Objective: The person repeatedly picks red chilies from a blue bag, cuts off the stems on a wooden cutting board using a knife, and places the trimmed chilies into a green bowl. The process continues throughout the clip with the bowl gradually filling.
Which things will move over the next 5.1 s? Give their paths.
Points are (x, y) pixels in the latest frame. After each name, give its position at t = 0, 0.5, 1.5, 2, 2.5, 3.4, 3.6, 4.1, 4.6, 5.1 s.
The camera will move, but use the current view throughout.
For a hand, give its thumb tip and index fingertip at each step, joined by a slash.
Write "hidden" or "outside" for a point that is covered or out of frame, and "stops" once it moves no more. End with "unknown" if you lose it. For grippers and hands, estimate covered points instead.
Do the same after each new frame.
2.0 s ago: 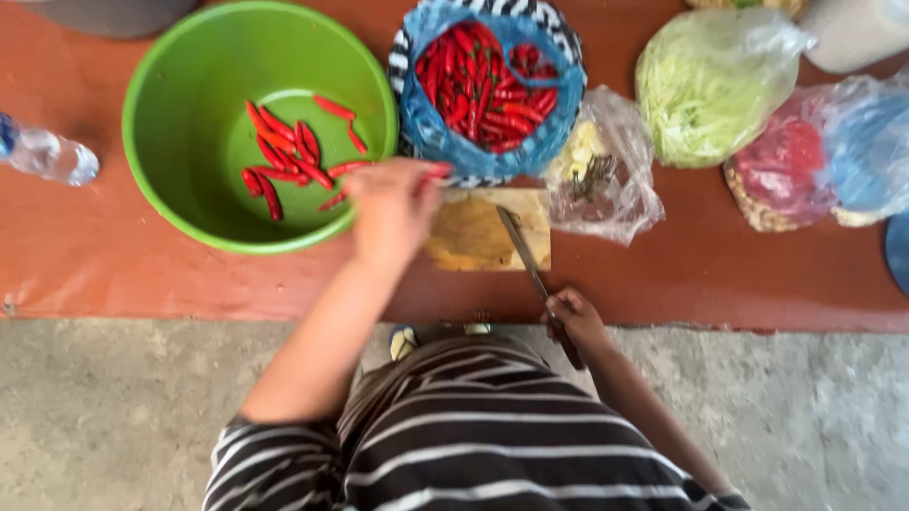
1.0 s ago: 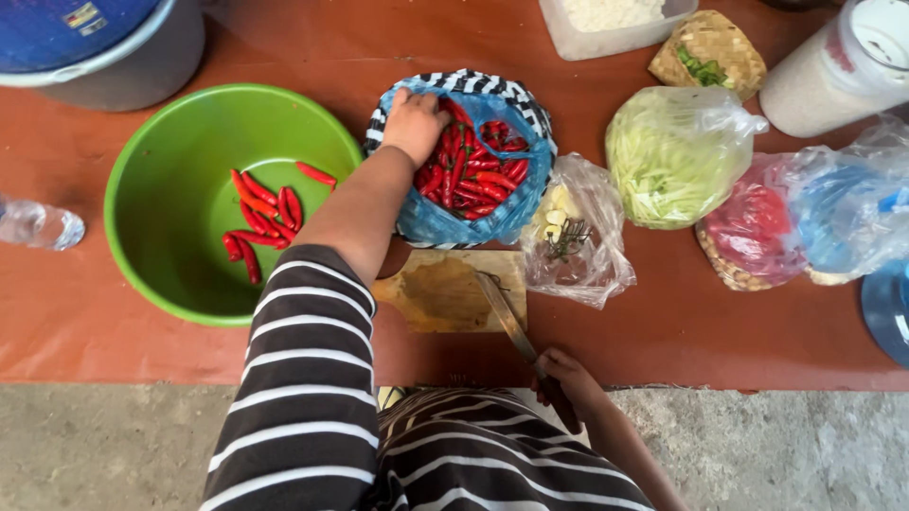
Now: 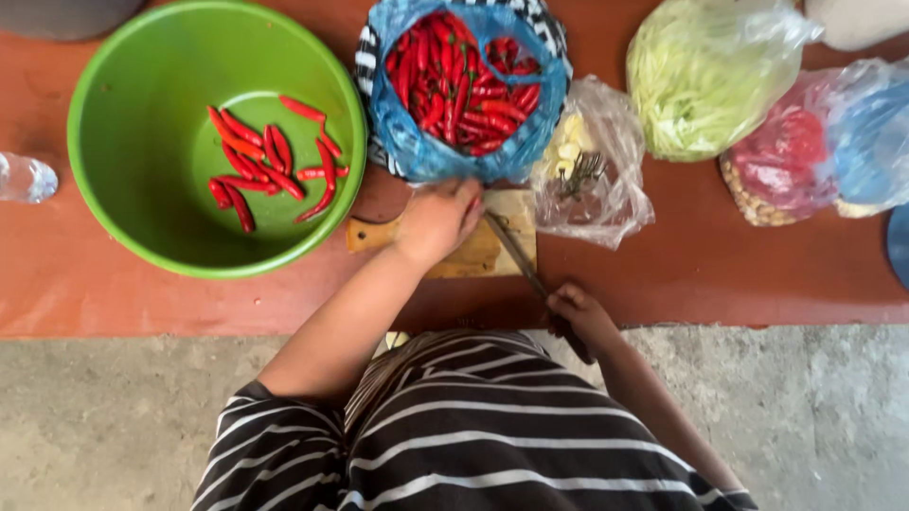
kitchen knife: (538, 284) (540, 292) (531, 294) (528, 294) (519, 285) (515, 289) (515, 288) (518, 291) (523, 287) (530, 283)
red chili: (472, 209) (467, 216) (481, 213) (479, 215) (481, 213) (487, 206) (493, 209) (493, 212) (287, 135) (298, 144)
left hand: (478, 208)/(470, 197) (473, 231)/(466, 205) (479, 224)/(476, 214) (479, 222)/(478, 211) (480, 221)/(477, 212) (479, 217)/(479, 209) (479, 216)/(481, 212) (486, 225)/(489, 217) (279, 150)/(270, 140) (432, 124)/(430, 118)
right hand: (552, 300)/(552, 305) (551, 308)/(551, 314) (538, 308)/(538, 313) (530, 307)/(535, 314) (524, 300)/(526, 307) (518, 296)/(519, 305) (519, 296)/(520, 306) (528, 298)/(524, 307) (536, 298)/(537, 306) (541, 295)/(545, 302)

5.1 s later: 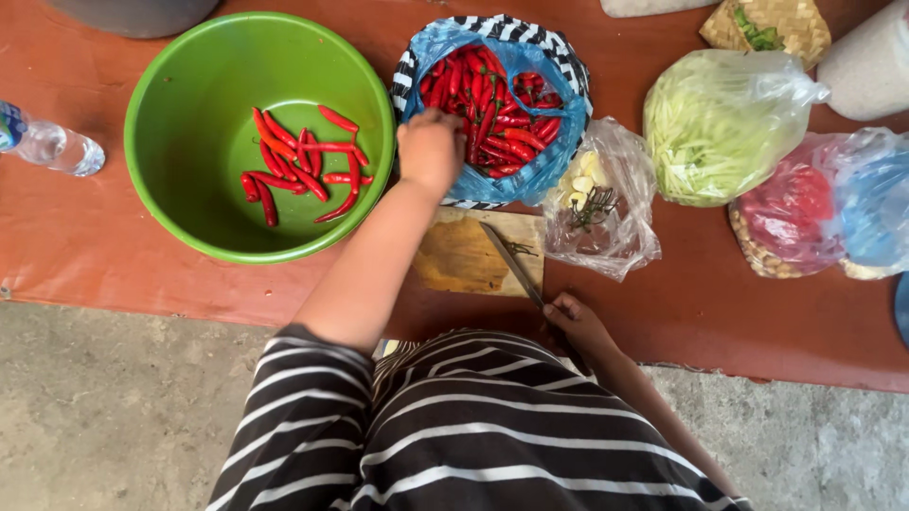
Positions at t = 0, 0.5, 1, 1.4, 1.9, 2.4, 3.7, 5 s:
kitchen knife: (537, 297) (539, 291) (538, 292) (540, 297) (543, 303) (533, 309) (527, 305) (521, 315)
red chili: hidden hidden (483, 145) (478, 232) (485, 242) (487, 242) (483, 243) (468, 239)
left hand: (459, 138)/(458, 131) (478, 130)/(471, 120) (493, 143)/(491, 132) (480, 235)/(484, 226) (483, 249)/(481, 233) (487, 248)/(486, 240) (484, 249)/(483, 242) (470, 238)/(462, 242)
right hand: (547, 309)/(550, 316) (550, 305)/(553, 313) (550, 305)/(552, 312) (551, 309)/(551, 317) (551, 320)/(551, 326) (542, 325)/(543, 332) (535, 314)/(534, 323) (533, 328)/(535, 337)

